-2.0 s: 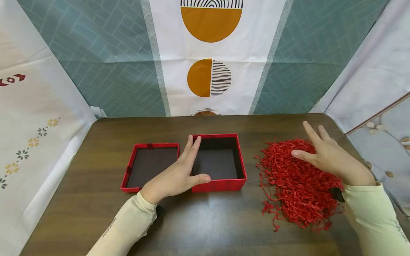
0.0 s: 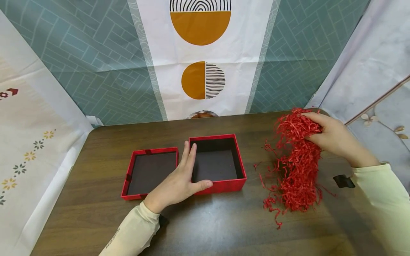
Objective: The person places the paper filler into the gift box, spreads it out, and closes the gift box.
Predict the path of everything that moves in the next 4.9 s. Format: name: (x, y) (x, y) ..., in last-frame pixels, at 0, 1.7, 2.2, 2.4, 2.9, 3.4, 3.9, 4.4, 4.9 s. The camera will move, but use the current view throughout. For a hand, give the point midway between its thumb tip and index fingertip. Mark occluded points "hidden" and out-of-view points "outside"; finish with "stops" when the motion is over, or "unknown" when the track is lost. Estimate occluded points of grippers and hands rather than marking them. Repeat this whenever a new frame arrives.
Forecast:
large bundle of red shredded paper filler: (299, 156) hidden hidden hidden (217, 124) (214, 140) (211, 150) (212, 154) (210, 157)

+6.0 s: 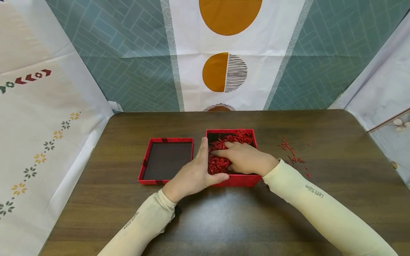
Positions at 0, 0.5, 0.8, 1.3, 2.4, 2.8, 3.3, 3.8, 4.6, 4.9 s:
small clump of red paper shreds: (291, 156) (291, 156) (291, 156) (291, 156) (291, 156) (291, 156) (291, 156) (291, 156) (292, 172) (307, 170)
right hand: (219, 162) (227, 149) (249, 121) (246, 120) (267, 149) (245, 154) (282, 141) (309, 149) (270, 147) (255, 163)

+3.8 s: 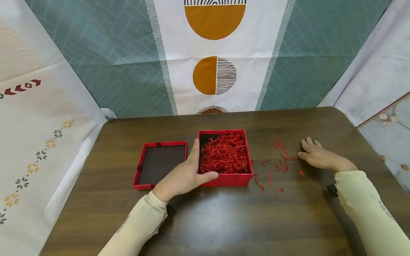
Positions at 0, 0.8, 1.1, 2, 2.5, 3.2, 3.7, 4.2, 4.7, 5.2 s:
small clump of red paper shreds: (281, 160) (273, 168) (284, 167) (289, 162) hidden hidden hidden (283, 172) stops
right hand: (300, 147) (262, 146) (248, 163) (256, 182) (258, 164) (261, 156) (266, 170) (280, 163) (282, 170) (283, 181)

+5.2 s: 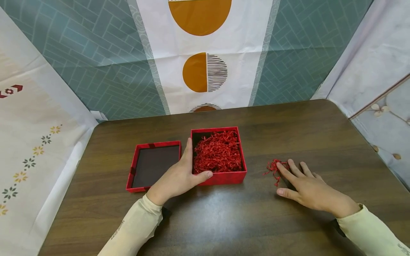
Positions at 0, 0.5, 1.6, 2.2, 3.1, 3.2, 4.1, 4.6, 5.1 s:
right hand: (276, 177) (276, 185) (285, 161) (282, 163) (283, 172) (283, 171) (272, 167) (269, 171) (269, 173)

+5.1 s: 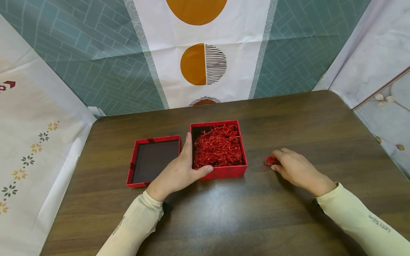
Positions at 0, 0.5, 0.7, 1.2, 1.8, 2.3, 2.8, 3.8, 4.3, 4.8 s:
small clump of red paper shreds: (272, 161) (275, 159) (282, 154) (272, 141) (223, 141) hidden hidden hidden hidden hidden
right hand: (270, 167) (276, 163) (283, 158) (266, 141) (222, 143) (235, 141) (282, 144) (285, 160) (284, 168) (262, 166)

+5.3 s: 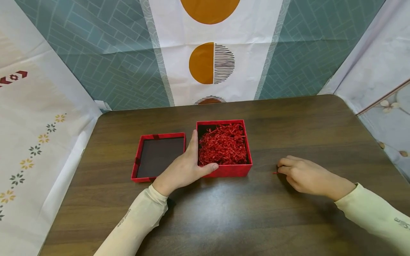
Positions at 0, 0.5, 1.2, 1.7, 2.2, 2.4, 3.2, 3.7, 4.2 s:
few red paper strands: (277, 171) (290, 169) (289, 168) (288, 168) (289, 167) (289, 167) (288, 167) stops
right hand: (280, 173) (291, 163) (291, 168) (289, 169) (294, 168) (294, 170) (292, 172) (287, 169) (285, 169)

